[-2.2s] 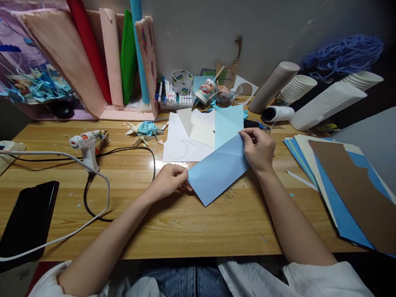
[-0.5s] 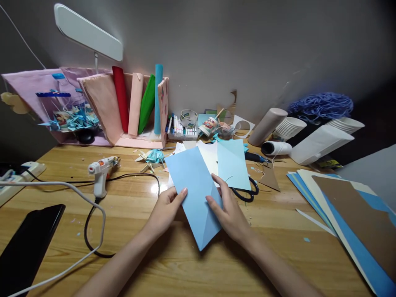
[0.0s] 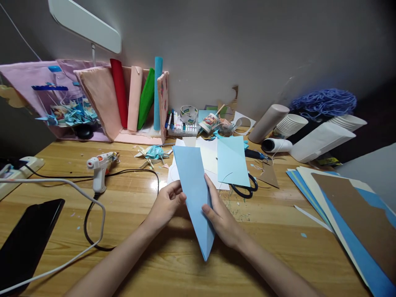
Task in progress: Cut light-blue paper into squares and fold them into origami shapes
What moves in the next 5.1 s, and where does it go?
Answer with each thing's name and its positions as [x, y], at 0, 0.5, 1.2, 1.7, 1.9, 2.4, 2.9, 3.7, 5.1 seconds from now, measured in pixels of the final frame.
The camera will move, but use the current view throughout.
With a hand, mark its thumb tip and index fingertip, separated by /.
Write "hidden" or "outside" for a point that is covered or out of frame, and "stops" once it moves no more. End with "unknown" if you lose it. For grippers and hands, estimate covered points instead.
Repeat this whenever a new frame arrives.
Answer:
light-blue creased paper sheet: [196, 194] [202, 205] [188, 207] [190, 217] [191, 218] [189, 219] [188, 220] [191, 200] [191, 201]
left hand: [190, 194]/[196, 185] [189, 190]/[193, 194] [171, 187]/[173, 167] [188, 190]/[190, 177] [188, 189]/[190, 174] [188, 188]/[190, 173] [188, 189]/[189, 174] [186, 192]/[185, 173] [185, 191]/[186, 174]

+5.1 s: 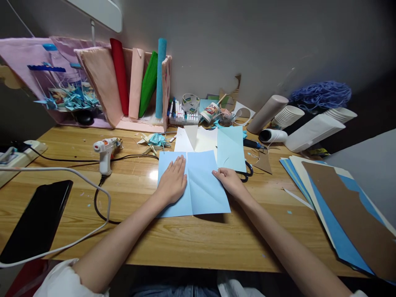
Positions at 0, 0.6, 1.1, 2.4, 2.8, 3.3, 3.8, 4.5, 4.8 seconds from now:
light-blue creased paper sheet: [192, 184] [191, 185] [195, 180] [210, 155] [190, 161] [184, 162] [176, 145] [185, 149] [190, 150]
black scissors: [246, 172] [246, 172] [246, 172] [246, 172] [246, 172] [239, 174] [240, 170] [241, 162] [236, 166]
pale turquoise paper sheet: [231, 148] [231, 148] [231, 148] [231, 148] [231, 148] [231, 148] [235, 151] [245, 156] [245, 156]
left hand: [186, 175]/[187, 160] [185, 175]/[186, 160] [188, 171]/[185, 153] [158, 146]/[182, 145] [190, 171]/[187, 166] [177, 166]/[176, 163] [161, 154]/[163, 152] [176, 162]/[178, 159] [181, 164]/[179, 159]
right hand: [212, 171]/[218, 180] [214, 175]/[215, 181] [214, 169]/[213, 169] [228, 172]/[225, 169] [211, 189]/[206, 186] [241, 176]/[246, 177] unknown

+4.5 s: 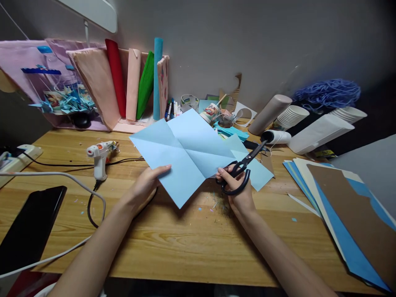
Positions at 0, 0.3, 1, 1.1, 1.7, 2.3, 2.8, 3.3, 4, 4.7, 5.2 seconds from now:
light-blue creased paper sheet: [182, 153] [188, 154] [172, 136] [175, 138] [179, 142] [179, 142] [178, 142] [183, 147] [186, 149] [190, 155] [189, 156]
black scissors: [241, 167] [237, 171] [197, 200] [198, 198] [200, 196] [200, 196] [200, 195] [201, 193] [203, 194] [208, 193] [209, 191]
left hand: [173, 168]/[175, 164] [179, 169]/[177, 164] [165, 157]/[163, 150] [168, 159]/[167, 152] [171, 161]/[170, 156] [172, 161]/[170, 156] [171, 161]/[170, 156] [174, 163]/[173, 159] [176, 164]/[176, 163] [183, 170]/[182, 170] [182, 170]/[180, 170]
right hand: [219, 169]/[227, 171] [217, 172]/[222, 174] [203, 195]/[186, 214] [202, 194]/[186, 212] [201, 189]/[188, 206] [201, 189]/[191, 207] [196, 192]/[193, 206] [208, 188]/[193, 207] [200, 189]/[194, 205] [206, 184]/[195, 200] [213, 178]/[194, 202]

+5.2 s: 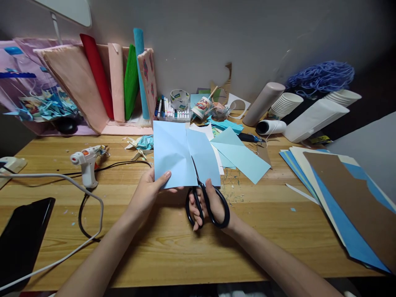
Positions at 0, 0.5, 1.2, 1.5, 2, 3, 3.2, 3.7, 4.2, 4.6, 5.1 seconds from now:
light-blue creased paper sheet: [180, 155] [179, 156] [182, 158] [186, 158] [185, 157] [184, 160] [177, 165] [170, 176] [170, 177] [172, 180] [172, 181]
black scissors: [202, 191] [204, 189] [207, 185] [213, 186] [213, 186] [215, 185] [207, 193] [202, 196] [202, 196] [203, 194] hidden
left hand: [174, 171]/[173, 170] [176, 173]/[174, 173] [181, 177]/[179, 177] [184, 180]/[183, 179] [184, 181]/[185, 179] [176, 178]/[180, 174] [160, 159]/[167, 165] [165, 165]/[164, 166] [163, 165]/[164, 166] [166, 167]/[165, 167] [167, 167]/[166, 167]
right hand: [207, 176]/[190, 202] [210, 171]/[190, 206] [216, 169]/[192, 202] [216, 174]/[192, 198] [212, 179]/[201, 204] [218, 182]/[198, 196] [211, 194]/[200, 206] [205, 194]/[189, 207] [199, 198]/[195, 206] [200, 196]/[196, 204] unknown

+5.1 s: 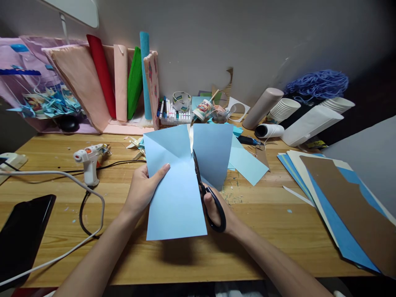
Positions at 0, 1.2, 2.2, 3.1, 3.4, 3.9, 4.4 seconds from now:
light-blue creased paper sheet: [174, 181] [175, 183] [202, 159] [192, 164] [188, 165] [183, 160] [183, 156]
black scissors: hidden [205, 186] [241, 163] [229, 161] [232, 163] stops
light-blue paper half-sheet offcut: [213, 153] [213, 153] [225, 175] [236, 148] [233, 150] stops
left hand: [170, 167]/[168, 167] [172, 168]/[170, 167] [192, 157]/[189, 156] [168, 153]/[164, 153] [162, 156]/[160, 155] [186, 178]/[183, 164] [193, 182]/[190, 173]

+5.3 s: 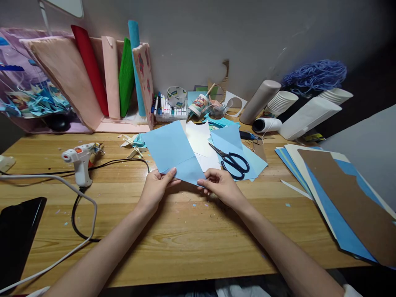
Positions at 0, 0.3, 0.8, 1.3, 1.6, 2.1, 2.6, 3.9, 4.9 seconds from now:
light-blue creased paper sheet: [174, 152] [173, 151] [172, 153] [167, 152] [175, 152] [197, 154] [178, 142] [185, 151] [183, 150]
black scissors: [231, 161] [231, 161] [231, 161] [231, 161] [228, 160] [230, 161] [220, 167] [198, 192] [196, 193]
left hand: [179, 169]/[179, 171] [170, 162]/[172, 171] [167, 161]/[170, 173] [183, 174]/[185, 173] [180, 175]/[177, 170] [186, 178]/[183, 165] [172, 165]/[171, 167] [167, 162]/[165, 176] [166, 161]/[166, 173]
right hand: [196, 181]/[201, 184] [195, 187]/[197, 184] [190, 192]/[192, 185] [204, 176]/[202, 180] [234, 166]/[234, 159] [217, 161]/[220, 164] [229, 158]/[211, 171] [208, 182]/[184, 203] [194, 191]/[191, 205]

